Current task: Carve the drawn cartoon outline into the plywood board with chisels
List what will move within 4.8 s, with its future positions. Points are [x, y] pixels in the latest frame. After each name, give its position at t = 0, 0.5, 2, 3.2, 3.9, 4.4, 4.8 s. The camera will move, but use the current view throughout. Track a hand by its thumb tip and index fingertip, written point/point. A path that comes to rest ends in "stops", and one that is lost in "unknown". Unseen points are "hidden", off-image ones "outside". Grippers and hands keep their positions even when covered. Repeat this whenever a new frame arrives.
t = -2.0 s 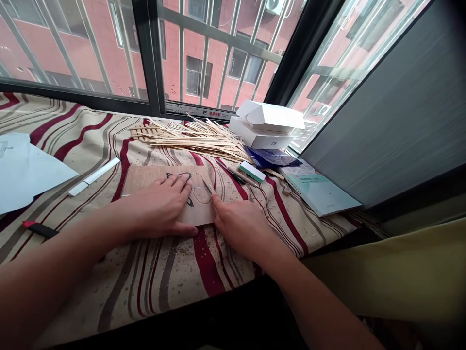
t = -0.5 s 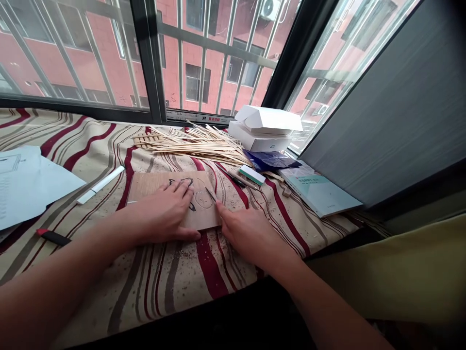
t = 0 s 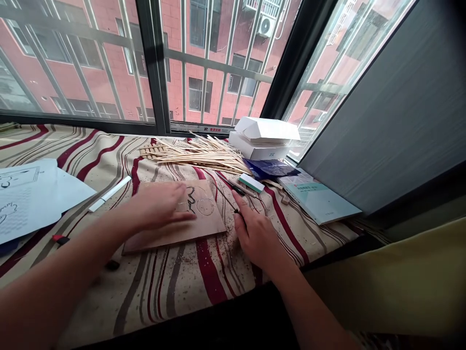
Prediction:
black-handled pointed chisel: [237, 211] [223, 214] [223, 215] [221, 218] [223, 218] [241, 213] [238, 209]
left hand: [192, 216]/[186, 189] [178, 186]/[178, 185] [192, 198]/[192, 186] stops
right hand: [237, 215]/[230, 197] [227, 220]/[223, 219] [229, 225]/[220, 212] [225, 227]/[216, 213] [228, 227]/[219, 217] [231, 197]/[232, 196] [237, 188]/[237, 186]

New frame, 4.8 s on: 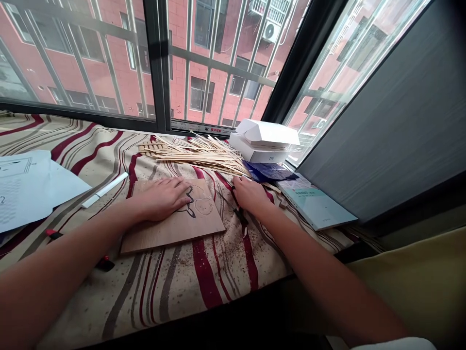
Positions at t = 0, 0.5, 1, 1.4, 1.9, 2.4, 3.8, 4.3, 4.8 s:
black-handled narrow chisel: [232, 188] [227, 212] [218, 218] [220, 224] [216, 220] [217, 217] [218, 215] [219, 220] [220, 223]
right hand: [236, 189]/[235, 187] [231, 216]/[225, 208] [230, 234]/[218, 213] [227, 229]/[222, 217] [227, 229]/[218, 217] [229, 231]/[219, 222] [226, 223]/[221, 226] [227, 226]/[218, 225] [228, 229]/[219, 230]

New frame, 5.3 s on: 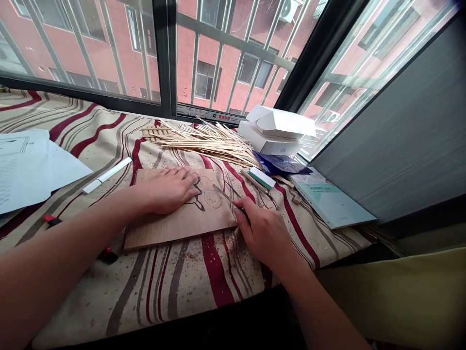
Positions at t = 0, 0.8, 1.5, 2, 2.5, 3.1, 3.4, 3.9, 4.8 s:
black-handled narrow chisel: [236, 205] [232, 211] [230, 210] [232, 212] [234, 214] [236, 212] [246, 215] [250, 212] [250, 212]
brown-handled carving gouge: [255, 182] [255, 182] [255, 182] [255, 182] [255, 182] [255, 182] [255, 182] [252, 177] [217, 160]
left hand: [197, 189]/[196, 176] [196, 190]/[196, 176] [197, 189]/[197, 175] [196, 189]/[196, 175] [197, 189]/[197, 176] [196, 188]/[195, 174] [196, 188]/[195, 174] [200, 190]/[194, 180] [205, 195]/[194, 181]
right hand: [238, 209]/[233, 209] [239, 218]/[228, 204] [237, 218]/[227, 204] [235, 217]/[226, 204] [236, 218]/[228, 206] [239, 221]/[230, 209] [244, 215]/[236, 202] [253, 180]/[253, 183] [208, 132]/[214, 140]

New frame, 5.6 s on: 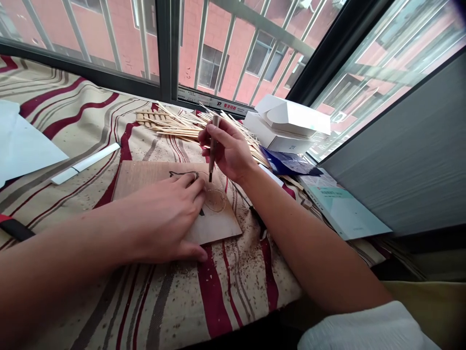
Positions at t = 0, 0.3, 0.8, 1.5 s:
brown-handled carving gouge: [213, 149] [215, 153] [214, 152] [200, 157]
right hand: [203, 121]/[211, 128] [198, 110]/[211, 132] [196, 106]/[208, 133] [173, 119]/[195, 145]

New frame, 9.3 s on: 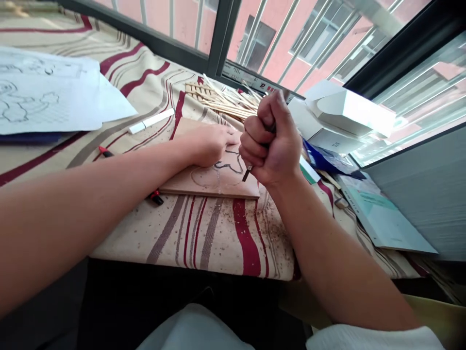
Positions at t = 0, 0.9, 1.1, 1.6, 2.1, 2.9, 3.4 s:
brown-handled carving gouge: [262, 145] [250, 142] [246, 142] [245, 143] [240, 145] [243, 144] [257, 144]
right hand: [273, 66]/[264, 126] [258, 53]/[243, 123] [255, 59]/[245, 122] [252, 68]/[248, 124] [237, 85]/[240, 131] [246, 89]/[248, 134] [262, 71]/[258, 137]

